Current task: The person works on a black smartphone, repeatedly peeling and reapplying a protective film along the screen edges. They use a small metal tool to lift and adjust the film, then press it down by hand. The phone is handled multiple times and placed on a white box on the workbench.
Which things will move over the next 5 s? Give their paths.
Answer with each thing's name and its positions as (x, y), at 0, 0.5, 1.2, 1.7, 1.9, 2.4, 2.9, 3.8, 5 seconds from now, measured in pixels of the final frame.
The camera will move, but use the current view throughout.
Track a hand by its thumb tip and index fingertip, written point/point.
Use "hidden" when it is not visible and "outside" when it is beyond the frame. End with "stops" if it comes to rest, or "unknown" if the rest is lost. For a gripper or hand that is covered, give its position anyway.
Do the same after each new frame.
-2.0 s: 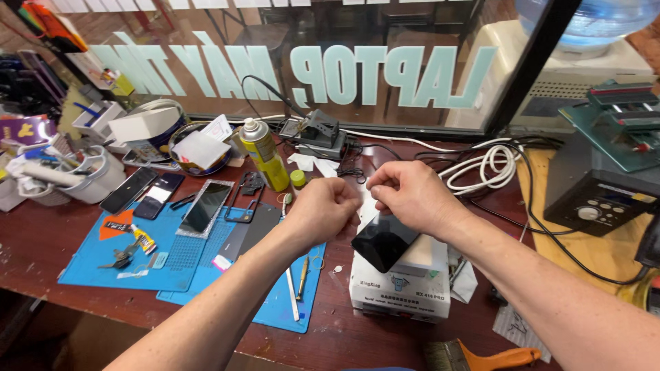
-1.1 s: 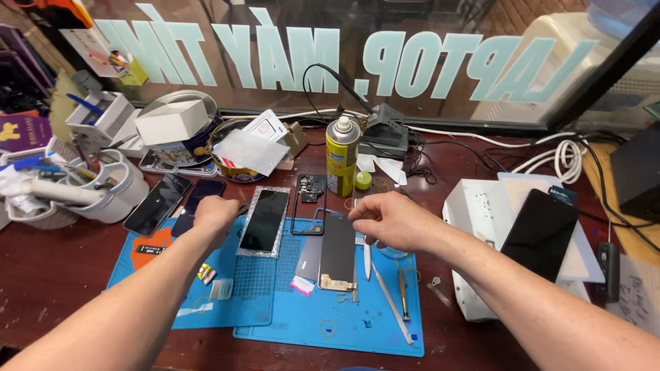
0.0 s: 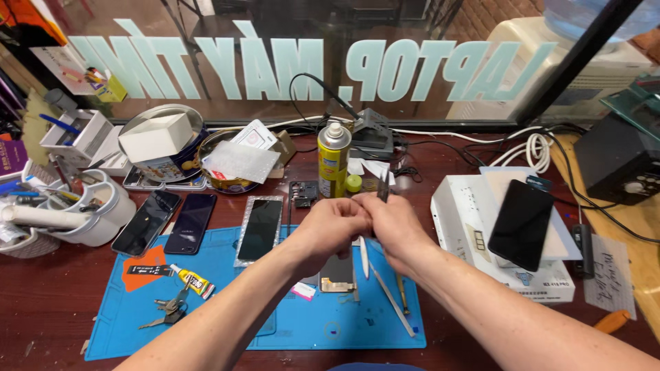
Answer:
black smartphone: (521, 224) (521, 224) (521, 224) (521, 224) (521, 224) (521, 224) (519, 223) (539, 209) (538, 205)
small metal cutting pliers: (384, 191) (393, 214) (420, 246) (400, 272) (404, 290) stops
left hand: (371, 224)/(366, 226) (376, 212)/(385, 219) (386, 228)/(391, 226) (348, 225)/(347, 229) (363, 229)/(359, 229) (467, 220)/(450, 212) (525, 246)/(482, 211) (525, 211)/(509, 197) (515, 208)/(515, 193)
right hand: (360, 191)/(346, 201) (406, 214)/(391, 209) (425, 241)/(420, 246) (405, 274)/(416, 263) (399, 249)/(397, 247) (487, 215)/(481, 214) (569, 197)/(563, 196) (530, 189)/(528, 189) (570, 187)/(569, 179)

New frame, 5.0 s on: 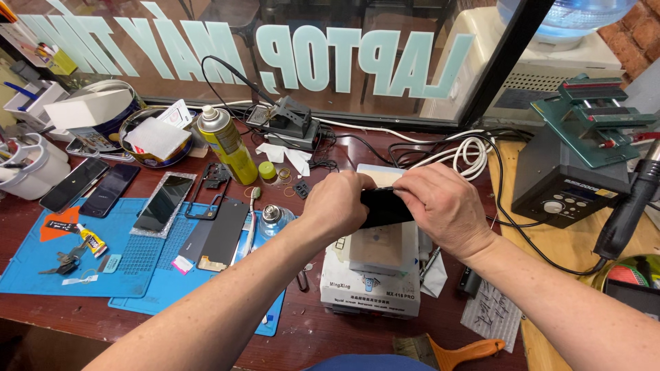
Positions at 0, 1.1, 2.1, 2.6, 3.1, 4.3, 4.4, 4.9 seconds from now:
right hand: (401, 193)/(400, 185) (397, 178)/(402, 176) (399, 188)/(399, 185) (396, 192)/(399, 186) (398, 191)/(400, 187) (406, 171)/(403, 164) (405, 174)/(400, 167) (406, 184)/(407, 180)

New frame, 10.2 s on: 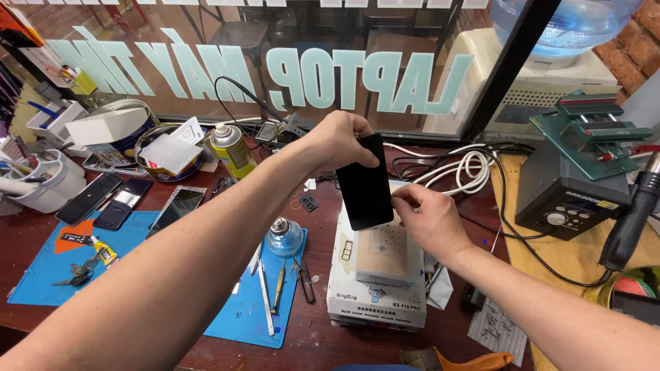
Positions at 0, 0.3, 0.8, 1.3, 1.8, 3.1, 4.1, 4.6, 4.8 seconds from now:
black smartphone: (365, 182) (365, 180) (373, 176) (375, 176) (376, 177) (377, 175) (379, 177) (374, 179) (365, 179)
left hand: (374, 166)/(371, 150) (377, 171)/(375, 151) (368, 201)/(370, 189) (373, 199)/(377, 183) (379, 197)/(379, 185) (377, 196)/(378, 183) (380, 198)/(379, 187) (377, 198)/(377, 188) (370, 198)/(373, 189)
right hand: (394, 201)/(391, 197) (397, 201)/(396, 201) (398, 199)/(397, 203) (400, 196)/(399, 203) (399, 202)/(400, 209) (400, 217)/(398, 222) (402, 209)/(402, 215) (400, 222)/(402, 224) (399, 220)/(399, 226)

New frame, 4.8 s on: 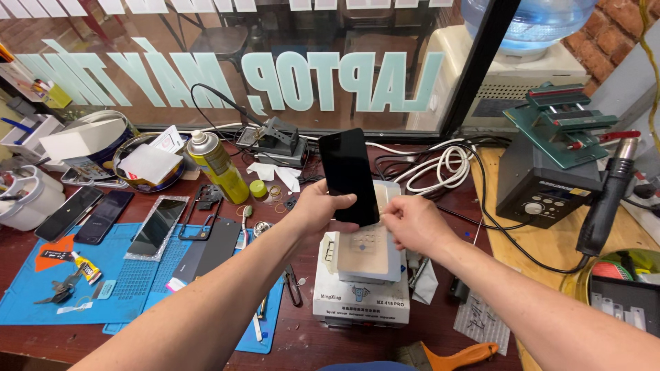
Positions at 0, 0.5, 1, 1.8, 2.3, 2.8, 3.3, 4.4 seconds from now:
black smartphone: (349, 178) (355, 183) (344, 206) (344, 205) (344, 206) (362, 231) (369, 229) (370, 223)
small thin pry blade: hidden hidden (369, 187) (394, 191) (422, 205) hidden hidden (413, 166)
left hand: (354, 197)/(357, 187) (337, 176)/(346, 181) (359, 202)/(360, 189) (358, 197)/(361, 193) (358, 202)/(361, 189) (369, 208)/(367, 204) (371, 217)/(366, 207) (344, 229)/(330, 208)
right hand: (383, 218)/(384, 223) (398, 184)/(393, 176) (377, 198)/(371, 183) (400, 193)/(397, 195) (427, 207)/(428, 202) (431, 214)/(428, 208) (432, 236)/(435, 237) (420, 174)/(423, 169)

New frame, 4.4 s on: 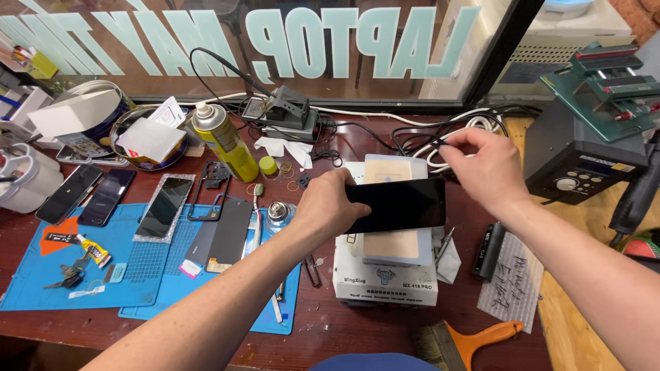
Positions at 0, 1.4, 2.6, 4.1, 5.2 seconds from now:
black smartphone: (392, 205) (389, 207) (376, 205) (381, 203) (389, 205)
small thin pry blade: (438, 142) (400, 181) (363, 185) (372, 167) (424, 193)
left hand: (365, 212)/(347, 190) (364, 208)/(356, 187) (364, 204)/(355, 183) (365, 205)/(355, 184) (369, 195)/(354, 186)
right hand: (446, 150)/(448, 145) (407, 185)/(413, 179) (376, 191)/(377, 186) (382, 172)/(385, 166) (432, 200)/(434, 191)

